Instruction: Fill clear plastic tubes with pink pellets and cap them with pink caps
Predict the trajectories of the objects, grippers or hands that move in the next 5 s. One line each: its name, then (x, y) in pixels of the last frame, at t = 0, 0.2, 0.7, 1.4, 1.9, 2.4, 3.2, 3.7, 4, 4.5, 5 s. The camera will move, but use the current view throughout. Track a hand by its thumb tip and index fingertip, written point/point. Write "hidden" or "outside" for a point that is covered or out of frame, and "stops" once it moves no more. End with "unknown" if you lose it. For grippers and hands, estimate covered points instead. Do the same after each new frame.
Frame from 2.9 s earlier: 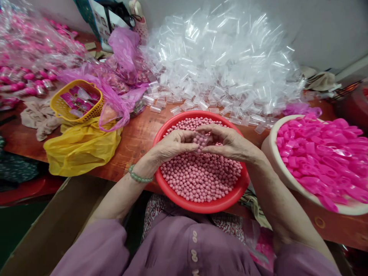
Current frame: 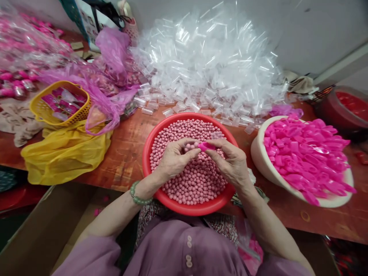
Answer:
clear plastic tube: (191, 146) (186, 143) (189, 149) (189, 151) (188, 153) (186, 151) (186, 159) hidden hidden hidden hidden
pink plastic cap: (206, 146) (200, 146) (203, 144) (200, 138) (192, 146) (191, 146) (189, 147) (139, 190) hidden hidden hidden
clear plastic tube: (216, 136) (216, 136) (216, 136) (216, 136) (216, 136) (216, 136) (216, 136) (216, 136) (215, 138) (213, 142) (211, 146)
left hand: (204, 150)/(201, 145) (199, 146)/(195, 142) (200, 153)/(200, 147) (202, 158)/(200, 153) (201, 159)/(192, 160) (201, 155)/(195, 159) (189, 135)/(197, 155) (136, 180)/(145, 186) unknown
right hand: (206, 150)/(203, 145) (199, 152)/(198, 137) (201, 148)/(198, 142) (199, 141)/(198, 134) (192, 148)/(189, 142) (185, 162)/(185, 139) (182, 162)/(183, 137) (163, 186)/(146, 174) (203, 141)/(201, 129) (209, 145)/(212, 142) (208, 148)/(205, 148)

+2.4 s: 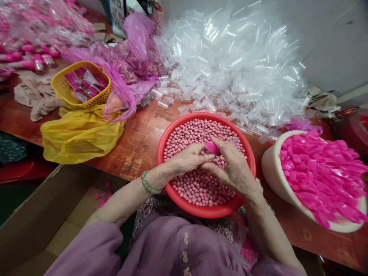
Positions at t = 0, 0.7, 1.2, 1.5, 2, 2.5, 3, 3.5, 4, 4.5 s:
clear plastic tube: (205, 152) (206, 160) hidden hidden hidden hidden hidden hidden hidden hidden
pink plastic cap: (212, 147) (210, 148) (155, 183) hidden hidden hidden hidden hidden hidden hidden
clear plastic tube: (233, 142) (233, 142) (233, 142) (232, 144) (230, 147) (227, 150) (225, 148) (231, 143) (223, 145) (214, 147)
left hand: (225, 159)/(213, 161) (214, 137)/(217, 158) (154, 173)/(160, 181) unknown
right hand: (202, 162)/(206, 139) (199, 162)/(208, 137) (181, 184)/(167, 170) (219, 143)/(219, 132) (224, 148)/(227, 146) (223, 151)/(219, 151) (223, 151)/(219, 144) (232, 143)/(236, 138) (214, 148)/(218, 152) (211, 145)/(212, 146)

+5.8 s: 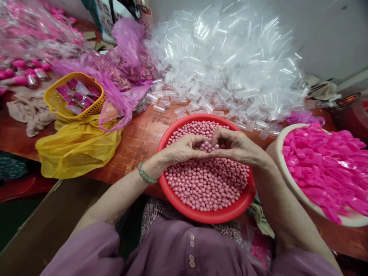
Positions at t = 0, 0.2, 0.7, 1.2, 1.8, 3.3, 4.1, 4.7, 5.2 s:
clear plastic tube: (208, 145) (213, 144) (207, 143) (215, 148) (210, 148) (200, 137) (201, 140) (205, 144) (205, 143)
pink plastic cap: hidden hidden hidden hidden hidden (214, 147) (219, 141) (211, 137) (210, 136)
left hand: (214, 158)/(213, 152) (215, 158)/(214, 149) (220, 150)/(214, 146) (225, 160)/(223, 146) (212, 160)/(220, 144) (216, 144)/(206, 134) (212, 146)/(210, 139) (221, 153)/(215, 151) (221, 147)/(213, 151)
right hand: (209, 154)/(217, 148) (211, 151)/(223, 148) (303, 159)/(297, 156) (288, 148)/(290, 154) unknown

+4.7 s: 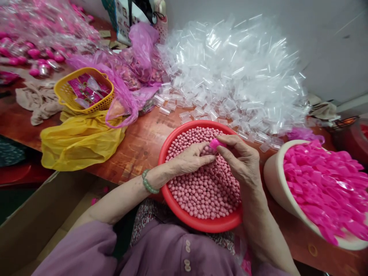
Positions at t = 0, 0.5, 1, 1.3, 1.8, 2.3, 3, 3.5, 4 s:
clear plastic tube: (208, 150) (208, 149) (211, 155) (209, 155) (204, 151) (198, 154) (204, 166) (206, 173) hidden
pink plastic cap: (214, 144) (214, 143) (213, 144) (211, 143) (209, 146) (201, 149) (206, 153) (205, 162) hidden
left hand: (224, 161)/(217, 158) (225, 155)/(215, 158) (224, 152)/(216, 160) (222, 152)/(215, 161) (218, 158)/(213, 161) (216, 162)/(203, 163) (205, 142)/(215, 154) (202, 148)/(209, 165) unknown
right hand: (217, 148)/(216, 139) (206, 156)/(210, 138) (203, 159)/(210, 135) (201, 160)/(208, 136) (211, 148)/(211, 143) (205, 150)/(202, 150) (200, 168)/(203, 145) (200, 174)/(204, 151) (207, 156)/(207, 148)

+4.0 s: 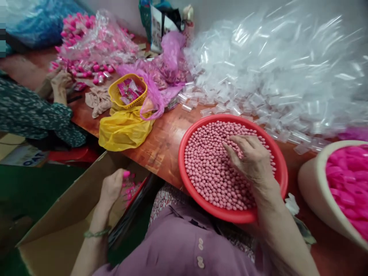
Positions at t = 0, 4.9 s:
right hand: (226, 146)/(226, 138) (128, 204)/(125, 192)

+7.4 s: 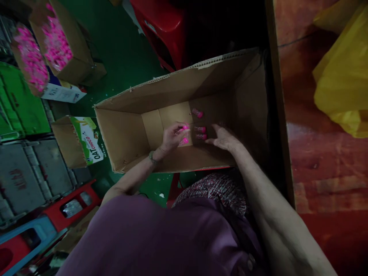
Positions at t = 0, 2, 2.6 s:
filled tubes with pink caps: (200, 133) (234, 138) (251, 198)
left hand: (190, 129)/(187, 128) (203, 116)/(202, 118) (243, 183)/(250, 186)
right hand: (201, 141)/(201, 126) (220, 135)/(225, 124) (237, 182)/(231, 165)

